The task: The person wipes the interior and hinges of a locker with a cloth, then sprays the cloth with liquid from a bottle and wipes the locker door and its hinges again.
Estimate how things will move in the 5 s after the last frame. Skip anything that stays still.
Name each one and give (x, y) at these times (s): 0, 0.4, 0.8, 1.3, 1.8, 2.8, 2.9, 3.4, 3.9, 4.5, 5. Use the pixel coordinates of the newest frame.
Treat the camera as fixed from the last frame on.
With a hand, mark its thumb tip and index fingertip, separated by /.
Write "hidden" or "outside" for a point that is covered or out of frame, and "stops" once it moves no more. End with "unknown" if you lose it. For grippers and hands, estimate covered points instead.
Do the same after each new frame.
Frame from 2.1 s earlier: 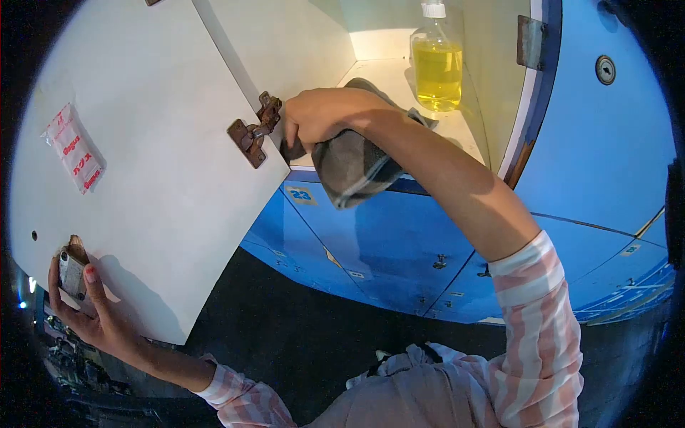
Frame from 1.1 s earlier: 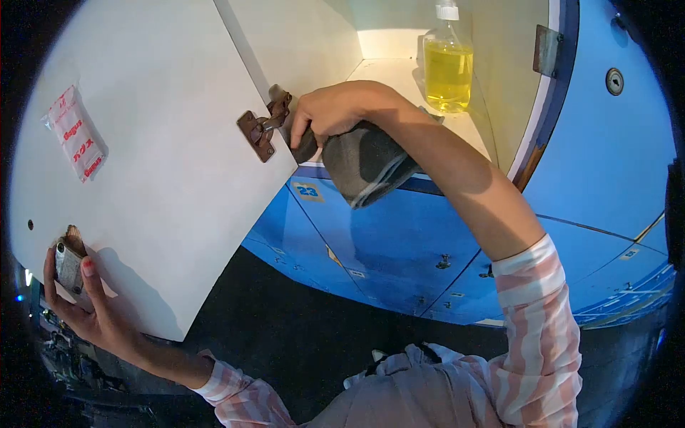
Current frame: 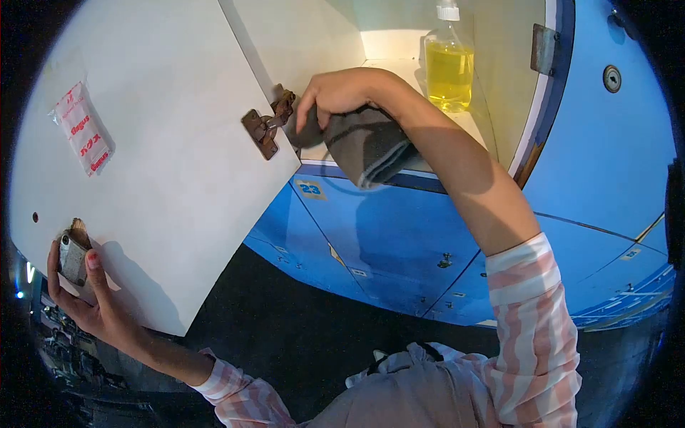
dark grey cloth: (366, 143) (366, 156) (367, 138) (370, 156) (378, 134) (386, 119) (387, 125) (415, 135) (381, 105) (316, 41) outside
right hand: (330, 128)/(302, 136) (321, 136)/(300, 143) (332, 107)/(314, 108) (329, 137)/(307, 140) (330, 118)/(322, 116) (332, 126)/(327, 127) (333, 137)/(320, 141) (359, 137)/(341, 138) (366, 49)/(338, 36) (292, 8)/outside outside

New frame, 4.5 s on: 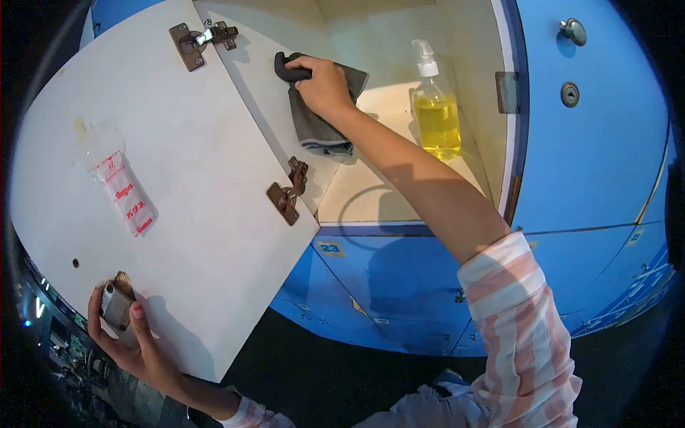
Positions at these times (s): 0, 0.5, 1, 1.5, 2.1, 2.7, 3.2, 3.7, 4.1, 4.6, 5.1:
dark grey cloth: (321, 112) (335, 36) (341, 26) (351, 42) (362, 83) (374, 113) (386, 121) (320, 68) (261, 38) (301, 31) (330, 34)
left hand: (125, 304)/(96, 294) (115, 311)/(85, 300) (110, 306)/(77, 298) (121, 296)/(84, 293) (110, 315)/(77, 306) (115, 313)/(81, 307) (119, 311)/(87, 303) (126, 311)/(89, 300) (131, 313)/(94, 302) (124, 318)/(91, 313) (116, 330)/(82, 324)
right hand: (297, 82)/(291, 62) (307, 24)/(302, 12) (322, 13)/(317, 4) (329, 26)/(328, 15) (342, 65)/(342, 58) (355, 101)/(356, 100) (355, 127)/(355, 122) (324, 29)/(322, 18) (245, 13)/(225, 2) (289, 9)/outside (318, 14)/(317, 4)

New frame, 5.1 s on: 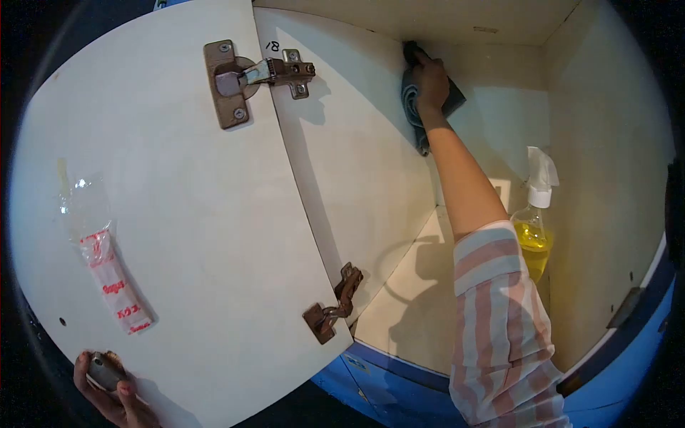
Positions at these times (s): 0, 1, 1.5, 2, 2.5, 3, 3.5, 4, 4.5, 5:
dark grey cloth: (427, 96) (437, 142) (445, 183) (448, 208) (429, 107) (423, 92) (386, 86) (354, 91) (369, 142) (366, 198)
right hand: (417, 67)/(417, 54) (426, 115)/(432, 103) (434, 155)/(438, 150) (445, 173)/(445, 176) (433, 65)/(436, 61) (407, 58)/(407, 49) (357, 40)/(357, 31) (309, 39)/(300, 27) (359, 76)/(342, 55) (361, 127)/(336, 98)

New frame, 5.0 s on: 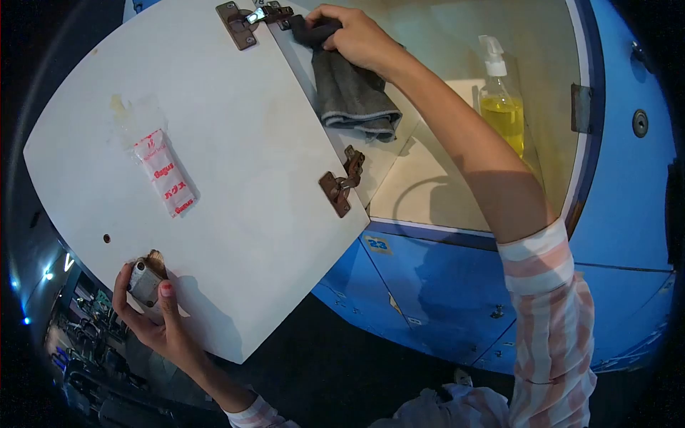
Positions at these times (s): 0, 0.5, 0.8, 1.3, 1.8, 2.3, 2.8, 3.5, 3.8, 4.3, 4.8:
dark grey cloth: (351, 88) (363, 127) (390, 153) (414, 151) (423, 181) (419, 200) (424, 200) (426, 129) (367, 29) (374, 12) (405, 35)
right hand: (336, 37)/(313, 23) (340, 91)/(311, 75) (368, 121)/(336, 119) (395, 127)/(374, 128) (394, 163)/(382, 158) (375, 192)/(369, 182) (384, 203)/(365, 195) (396, 88)/(395, 88) (355, 2)/(364, 1) outside (381, 16)/(385, 9)

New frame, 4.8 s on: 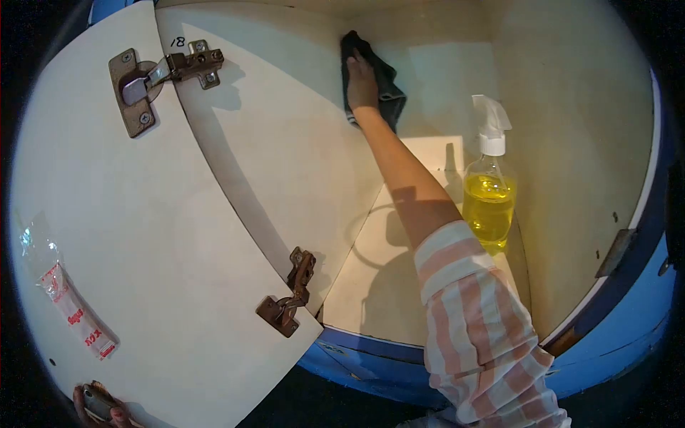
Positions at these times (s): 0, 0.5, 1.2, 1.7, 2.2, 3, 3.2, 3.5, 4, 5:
dark grey cloth: (375, 83) (385, 115) (397, 174) (415, 175) (413, 205) (393, 293) (385, 308) (367, 388) outside outside
right hand: (348, 58)/(354, 49) (364, 94)/(370, 85) (381, 152)/(386, 141) (384, 187)/(384, 183) (376, 220)/(372, 215) (348, 322)/(344, 316) (360, 340)/(346, 331) (373, 409)/(339, 400) outside outside/(403, 417)

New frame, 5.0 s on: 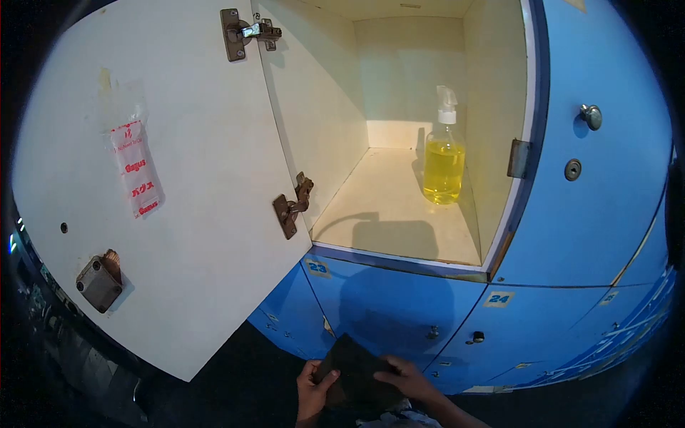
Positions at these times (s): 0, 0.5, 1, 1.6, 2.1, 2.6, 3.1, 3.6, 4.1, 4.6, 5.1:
dark grey cloth: (355, 373) (386, 379) (401, 374) (392, 381) (343, 356) (317, 373) (286, 367) (231, 384) outside outside outside
spray bottle of yellow liquid: (443, 158) (443, 158) (443, 160) (317, 355) (352, 396) (343, 382) (345, 358) (375, 332) (349, 228) (295, 214) (328, 247)
left hand: (337, 370)/(330, 366) (392, 240)/(376, 215) (467, 173)/(429, 140) (392, 390)/(313, 321) (376, 395)/(321, 366) (378, 386)/(337, 378) (329, 384)/(303, 380) (228, 410)/(172, 402) outside outside outside
right hand: (373, 376)/(374, 361) (387, 369)/(386, 362) (399, 369)/(394, 362) (385, 363)/(383, 362) (349, 368)/(339, 359) (339, 389)/(323, 355) (336, 347)/(314, 325) (427, 266)/(348, 274) (449, 134)/(345, 139) (364, 59)/(278, 102) (416, 89)/(318, 124)

